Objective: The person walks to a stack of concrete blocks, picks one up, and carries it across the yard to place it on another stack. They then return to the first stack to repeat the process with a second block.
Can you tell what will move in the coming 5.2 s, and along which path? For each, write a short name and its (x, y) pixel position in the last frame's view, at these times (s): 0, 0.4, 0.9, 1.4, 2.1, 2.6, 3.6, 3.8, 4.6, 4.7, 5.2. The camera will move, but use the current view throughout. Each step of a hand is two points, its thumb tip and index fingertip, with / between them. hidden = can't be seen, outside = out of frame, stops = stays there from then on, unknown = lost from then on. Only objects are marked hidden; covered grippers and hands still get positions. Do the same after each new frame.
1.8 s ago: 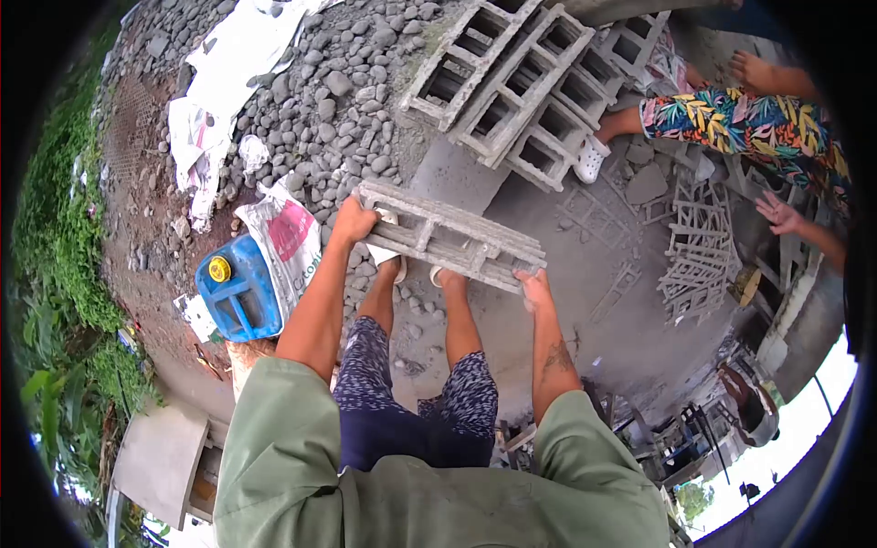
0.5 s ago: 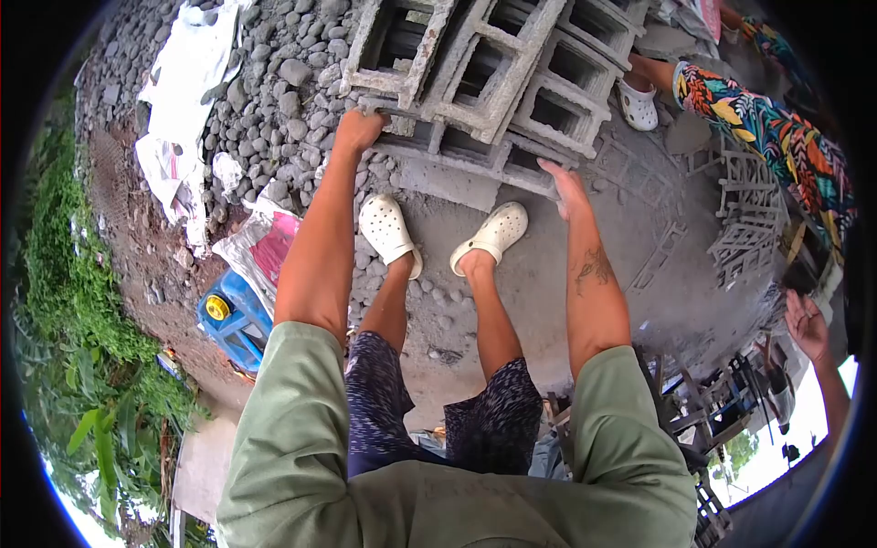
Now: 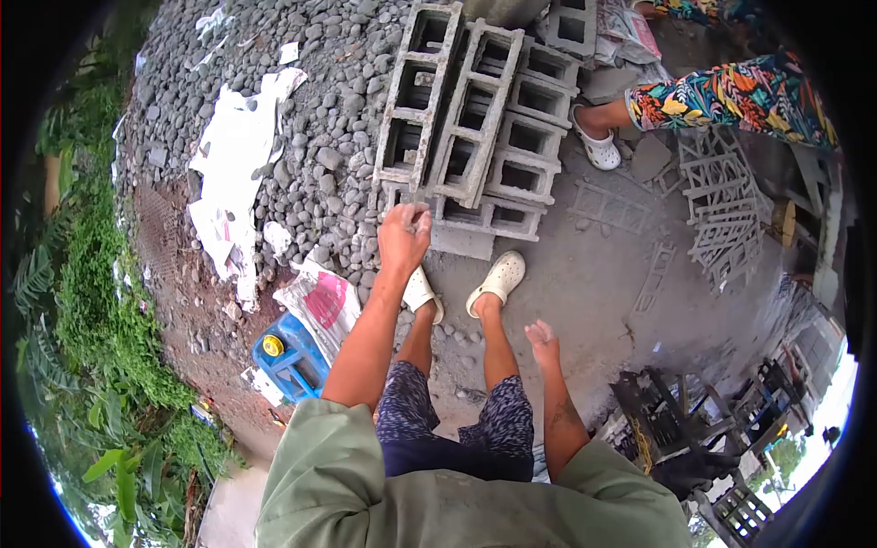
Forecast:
grey hollow concrete block: (417, 99) (425, 77) (421, 82) (427, 74) (426, 78) (421, 87) (421, 84) (416, 82) (423, 83) stops
left hand: (422, 214)/(415, 203) (426, 144)/(414, 140) (391, 130)/(375, 123) (438, 156)/(384, 117) (396, 110)/(369, 102) (402, 95)/(399, 95) (402, 108)/(404, 107) (404, 105)/(408, 97) (407, 109)/(391, 118) (407, 104)/(391, 117) (407, 111)/(379, 114)
right hand: (526, 330)/(538, 321) (512, 380)/(527, 366) (515, 375)/(534, 363) (515, 371)/(534, 358) (512, 120)/(531, 132) (487, 118)/(499, 124) (487, 50)/(515, 58) (491, 56)/(506, 55) (463, 169)/(490, 160) (465, 176)/(489, 162) (468, 166)/(507, 161)

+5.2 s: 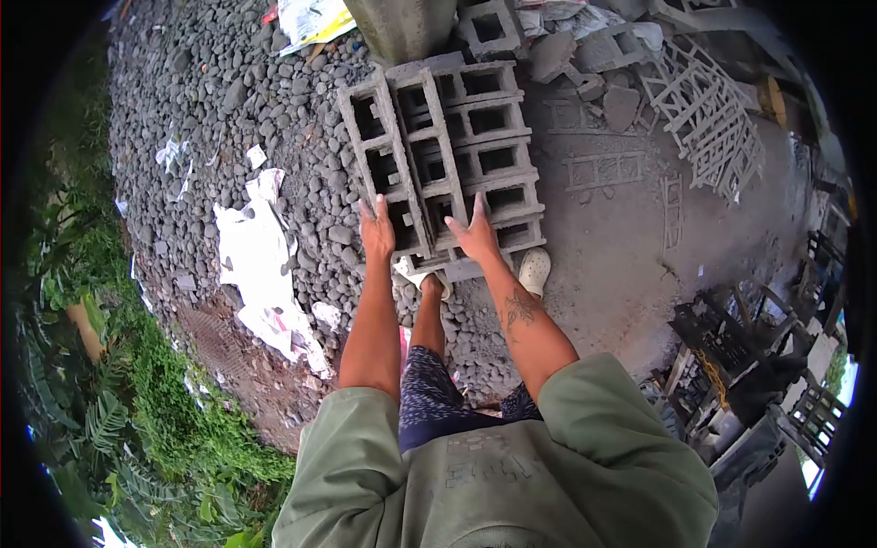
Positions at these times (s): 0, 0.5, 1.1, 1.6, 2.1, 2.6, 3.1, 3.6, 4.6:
grey hollow concrete block: (382, 167) (401, 169) (401, 169) hidden hidden hidden hidden hidden hidden
left hand: (382, 201)/(362, 205) (410, 363)/(396, 361) (704, 278)/(695, 263) (750, 210)/(746, 202) (831, 252)/(828, 244) (814, 225)/(810, 219) (828, 202)/(826, 198) (830, 219)/(829, 216) (826, 300)/(825, 295)
right hand: (455, 221)/(487, 196) (637, 373)/(632, 373) (695, 407)/(686, 400) (742, 353)/(741, 350) (754, 322)/(752, 320) (813, 296)/(811, 296) (804, 292)/(802, 292) (809, 291)/(808, 291) (803, 308)/(804, 301)

